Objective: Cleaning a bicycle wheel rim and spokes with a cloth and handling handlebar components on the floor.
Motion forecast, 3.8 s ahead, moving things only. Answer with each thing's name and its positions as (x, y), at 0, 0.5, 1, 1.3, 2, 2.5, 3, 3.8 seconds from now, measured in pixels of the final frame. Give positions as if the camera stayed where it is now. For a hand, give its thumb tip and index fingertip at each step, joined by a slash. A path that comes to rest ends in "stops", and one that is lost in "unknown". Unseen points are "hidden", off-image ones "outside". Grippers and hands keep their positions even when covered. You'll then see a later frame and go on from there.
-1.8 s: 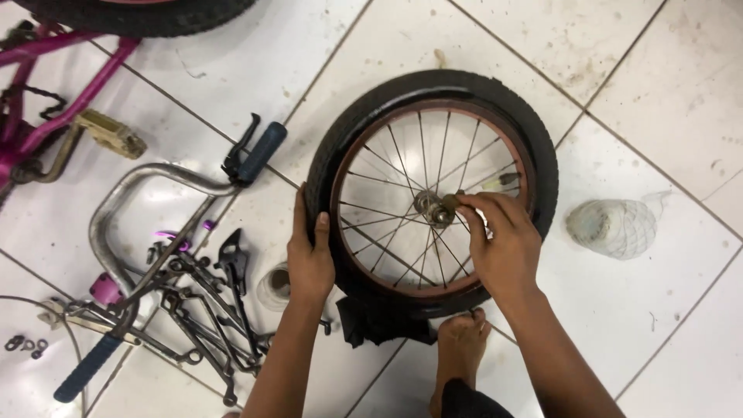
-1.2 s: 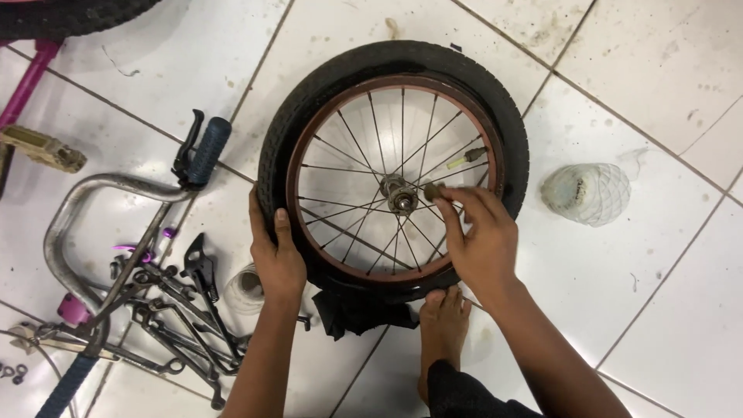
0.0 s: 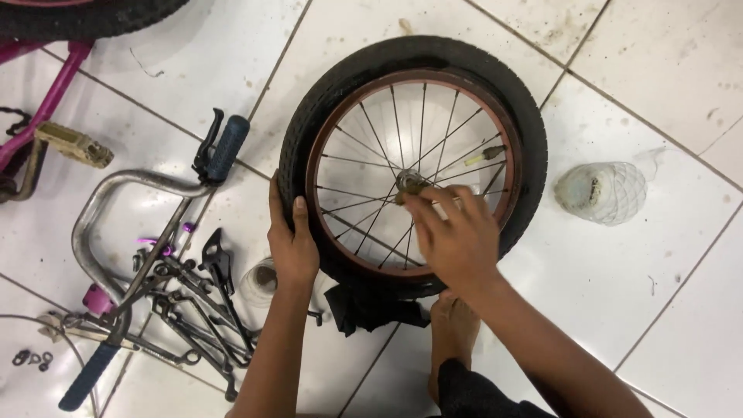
detached bicycle wheel with red rim: (412, 168) (411, 166) (406, 166) (377, 186) (377, 186) (377, 186) (410, 181) (417, 172)
small olive-brown sponge: (403, 197) (404, 216) (368, 242) (270, 286) hidden hidden (271, 282) (271, 282)
black cloth: (371, 310) (371, 310) (371, 310) (371, 310) (357, 306) (357, 299) (403, 201) (354, 162)
left hand: (297, 194)/(272, 172) (295, 195)/(269, 175) (293, 210)/(278, 186) (216, 302)/(215, 292) (246, 293)/(243, 292) (263, 253)/(253, 223) (315, 244)/(279, 160) (282, 228)/(288, 150)
right hand: (410, 201)/(407, 195) (420, 217)/(408, 218) (374, 255)/(368, 249) (257, 298)/(251, 294) (343, 332)/(332, 323) (336, 285)/(334, 269) (351, 173)/(342, 150) (333, 135)/(314, 126)

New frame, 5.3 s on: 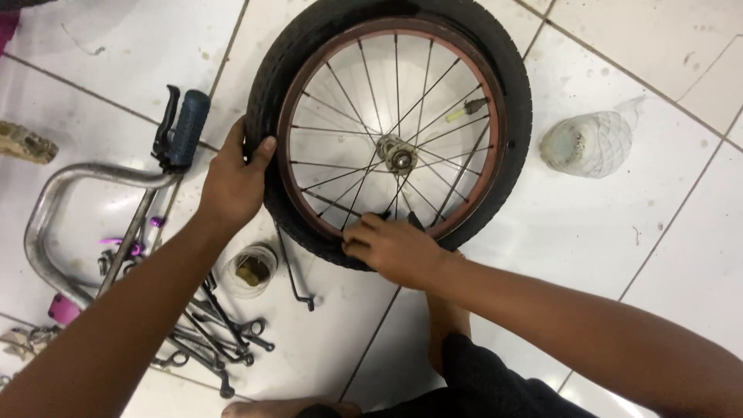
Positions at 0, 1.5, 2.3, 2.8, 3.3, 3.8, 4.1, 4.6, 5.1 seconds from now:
detached bicycle wheel with red rim: (389, 130) (416, 141) (422, 130) (422, 122) (409, 119) (404, 128) (406, 129) (416, 110) (397, 111)
black cloth: (389, 230) (479, 230) (500, 56) (351, 64) (354, 33) (487, 152) (493, 115) (475, 213) (410, 158)
left hand: (270, 136)/(244, 119) (276, 141)/(254, 125) (277, 168)/(264, 149) (275, 160)/(251, 145) (262, 153)/(243, 138) (269, 151)/(252, 133) (268, 153)/(253, 137) (266, 146)/(251, 129) (266, 143)/(249, 127)
right hand: (357, 244)/(354, 245) (474, 241)/(468, 217) (485, 84)/(496, 51) (313, 96)/(293, 80) (368, 41)/(342, 27) (495, 166)/(489, 143) (503, 149)/(494, 117) (473, 236)/(468, 213) (418, 175)/(412, 156)

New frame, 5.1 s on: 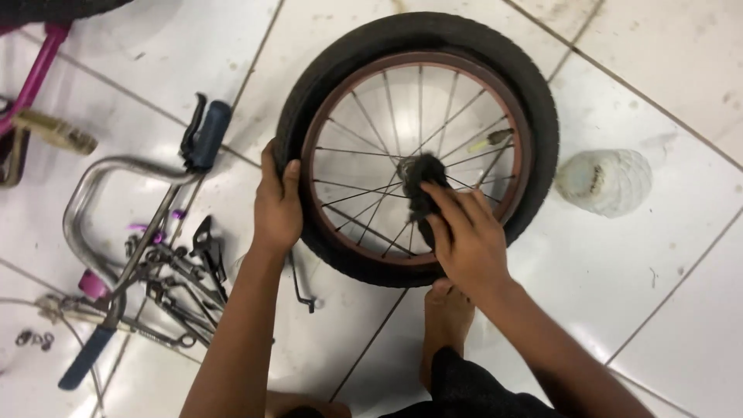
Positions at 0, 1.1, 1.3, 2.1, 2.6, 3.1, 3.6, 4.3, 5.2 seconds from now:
detached bicycle wheel with red rim: (416, 152) (432, 145) (478, 27) stops
small olive-brown sponge: (266, 272) (266, 272) (266, 272) (266, 272) (271, 273) (250, 287) (241, 290) (248, 280) (235, 288)
black cloth: (424, 192) (400, 256) (401, 250) (352, 227) (366, 223) stops
left hand: (289, 158)/(274, 138) (279, 185)/(270, 167) (230, 248)/(233, 226) outside (153, 407)/(146, 379) (149, 298)/(136, 272) (144, 271)/(128, 234) (143, 266)/(129, 227) (149, 262)/(131, 224)
right hand: (430, 206)/(426, 188) (371, 283)/(354, 267) (366, 270)/(352, 256) (334, 267)/(315, 242) (276, 288)/(247, 281) (241, 311)/(237, 297) (229, 314)/(227, 303) (238, 307)/(233, 285) (216, 325)/(233, 299)

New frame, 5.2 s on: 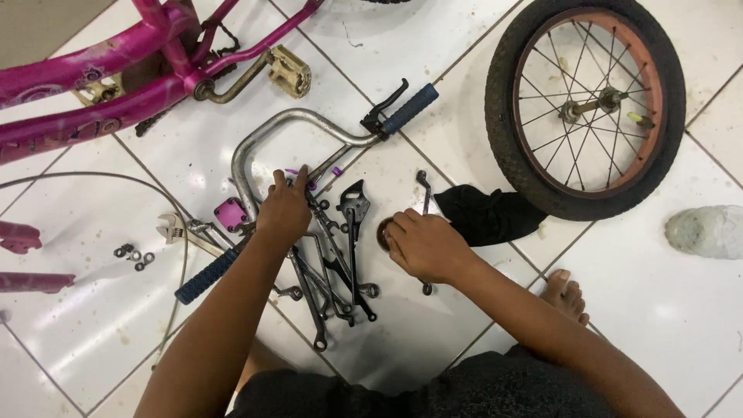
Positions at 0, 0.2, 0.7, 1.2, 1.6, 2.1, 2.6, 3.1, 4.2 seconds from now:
small olive-brown sponge: (385, 235) (387, 239) (390, 242) (389, 239) (391, 242) (394, 248) (398, 262) (394, 294) (373, 365)
chrome handlebar with blue grips: (294, 159) (294, 159) (292, 162) (287, 164) (273, 174) (278, 215) (307, 250) (305, 295) (310, 389)
left hand: (298, 206)/(299, 171) (297, 207)/(299, 172) (297, 199)/(293, 173) (301, 191)/(292, 185) (281, 204)/(276, 200) (271, 212)/(249, 228) (268, 228)/(268, 270) (228, 277)/(222, 352) (220, 396)/outside
right hand: (385, 244)/(394, 234) (394, 241)/(395, 241) (392, 249)/(395, 240) (399, 239)/(392, 237) (406, 250)/(397, 246) (410, 265)/(403, 259) (398, 279)/(404, 269) (407, 323)/(401, 302) (379, 398)/(368, 380)

